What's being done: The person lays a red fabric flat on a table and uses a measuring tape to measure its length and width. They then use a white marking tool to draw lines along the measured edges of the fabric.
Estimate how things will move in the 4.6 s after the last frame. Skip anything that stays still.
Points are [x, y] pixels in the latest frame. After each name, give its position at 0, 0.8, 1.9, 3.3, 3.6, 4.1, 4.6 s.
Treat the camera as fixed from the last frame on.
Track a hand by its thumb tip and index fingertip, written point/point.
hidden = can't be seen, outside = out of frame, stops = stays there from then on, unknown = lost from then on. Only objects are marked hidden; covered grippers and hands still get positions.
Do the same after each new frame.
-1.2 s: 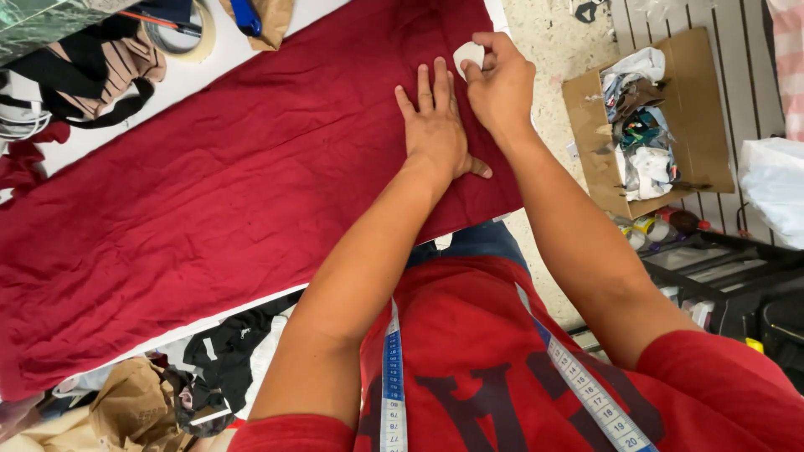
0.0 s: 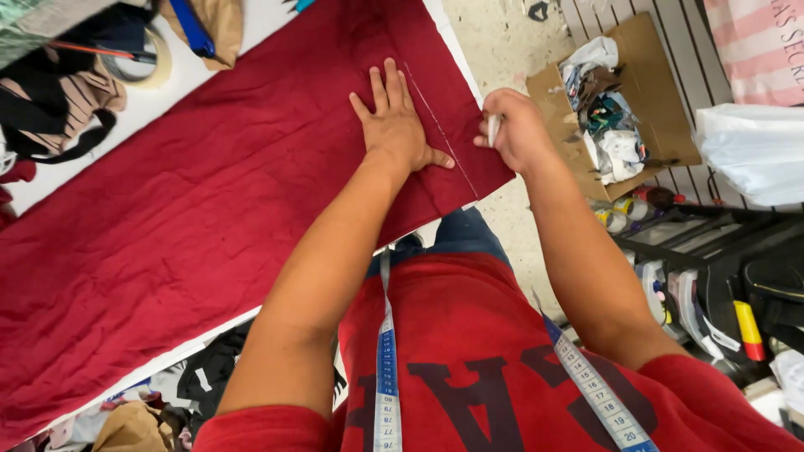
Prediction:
red fabric: [232, 207] [214, 208] stops
white tailor's chalk: [494, 128] hidden hidden [431, 60] [414, 54] [515, 210] [413, 52]
left hand: [454, 169]/[399, 74] [415, 158]/[396, 105] [484, 165]/[438, 74] [453, 189]/[401, 84] stops
right hand: [487, 109]/[490, 110] [468, 112]/[444, 97] [444, 142]/[437, 123] [430, 74]/[429, 45] [417, 65]/[406, 42] [514, 219]/[511, 198] [413, 57]/[406, 36]

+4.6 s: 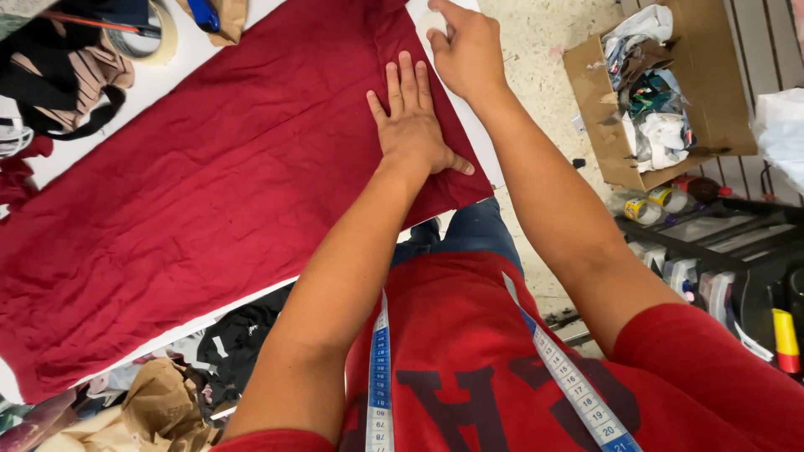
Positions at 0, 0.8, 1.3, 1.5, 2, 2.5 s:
red fabric: [239, 182] [239, 182] [198, 206] [202, 205] [177, 207] [185, 204]
white tailor's chalk: [433, 25] [551, 175] [530, 151] [521, 140] [496, 113] hidden
left hand: [469, 177]/[418, 65] [471, 173]/[420, 64] [470, 180]/[420, 71] [471, 178]/[420, 71] [434, 130]/[366, 93] outside
right hand: [433, 31]/[426, 6] [555, 154]/[549, 152] outside outside [471, 116]/[475, 110] [464, 194]/[472, 175]

